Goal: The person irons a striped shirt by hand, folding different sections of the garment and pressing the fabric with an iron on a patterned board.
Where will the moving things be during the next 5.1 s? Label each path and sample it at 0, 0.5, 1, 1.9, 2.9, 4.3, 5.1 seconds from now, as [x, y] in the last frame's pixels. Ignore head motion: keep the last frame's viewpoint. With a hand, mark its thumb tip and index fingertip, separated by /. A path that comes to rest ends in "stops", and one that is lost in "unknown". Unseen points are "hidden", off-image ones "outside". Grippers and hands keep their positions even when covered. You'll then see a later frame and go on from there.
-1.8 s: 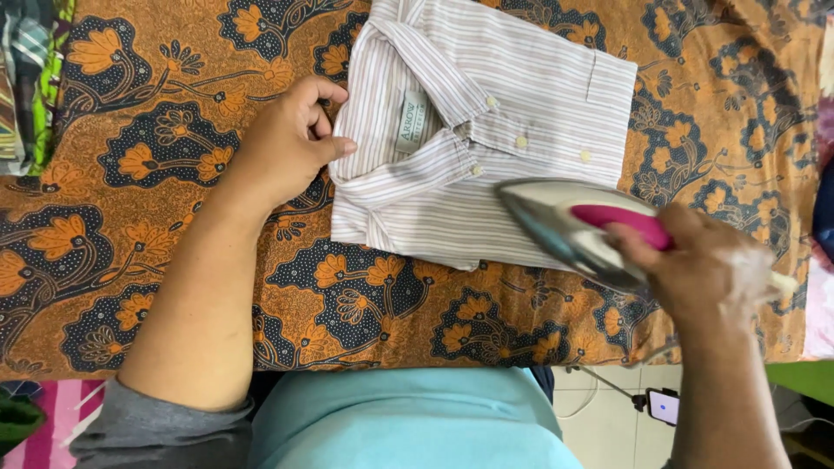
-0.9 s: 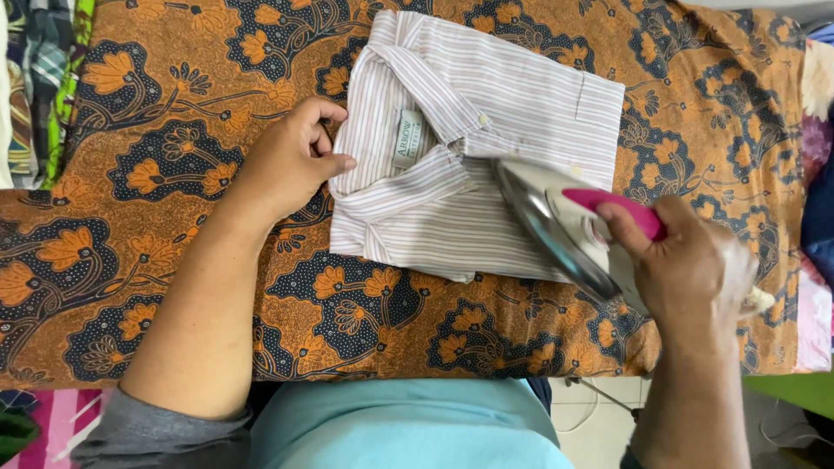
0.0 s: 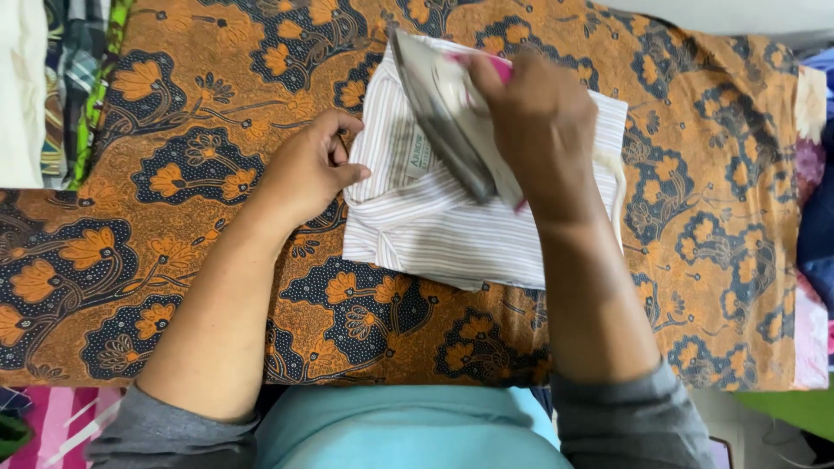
white and pink clothes iron: [467, 115] [451, 115] [496, 208] [622, 193] [595, 135] [587, 187] [581, 187]
right hand: [487, 64]/[493, 64] [440, 68]/[502, 93] [503, 190]/[539, 208] [648, 160]/[672, 188] [594, 108]/[638, 135] [598, 146]/[635, 188] [588, 149]/[595, 169]

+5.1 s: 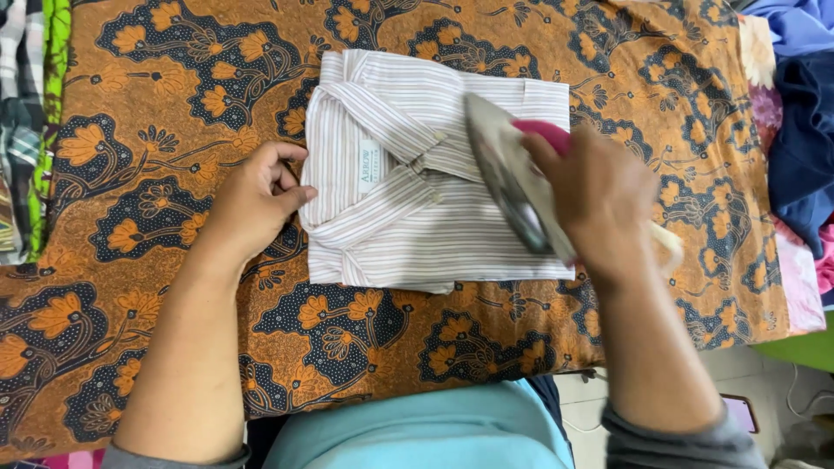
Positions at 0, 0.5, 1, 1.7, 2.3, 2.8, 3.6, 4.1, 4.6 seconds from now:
white and pink clothes iron: [528, 173] [578, 164] [518, 217] [402, 154] [387, 167] [393, 221] [673, 180] [652, 123] [693, 101]
left hand: [314, 192]/[308, 160] [311, 195]/[307, 164] [310, 196]/[306, 166] [313, 198]/[308, 166] [312, 194]/[306, 161] [306, 191]/[299, 156] [303, 180]/[289, 152] [298, 186]/[289, 159] [296, 189]/[289, 166]
right hand: [524, 136]/[539, 154] [593, 122]/[628, 167] [518, 192]/[563, 221] [393, 116]/[446, 140] [380, 134]/[433, 158] [393, 211]/[441, 205] [698, 142]/[722, 186] [682, 82]/[717, 132] [706, 119]/[686, 130]

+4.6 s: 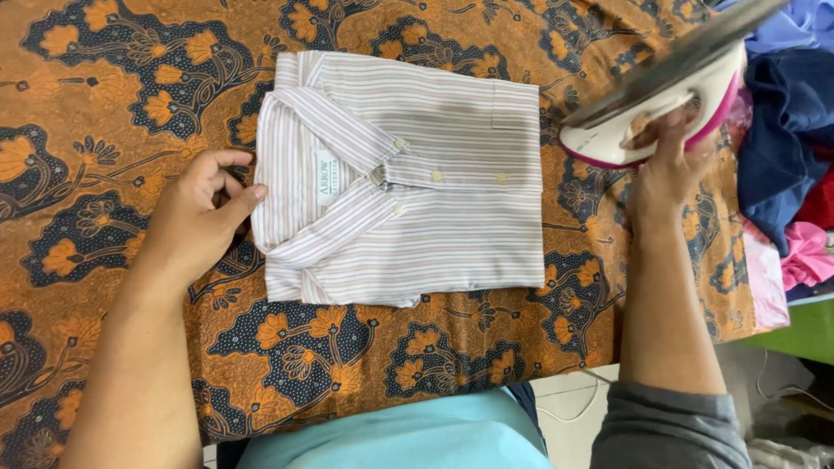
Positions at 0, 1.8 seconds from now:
white and pink clothes iron: [665, 94] [656, 135]
left hand: [260, 189]/[253, 164] [265, 269]/[224, 208]
right hand: [677, 113]/[658, 123] [671, 264]/[668, 255]

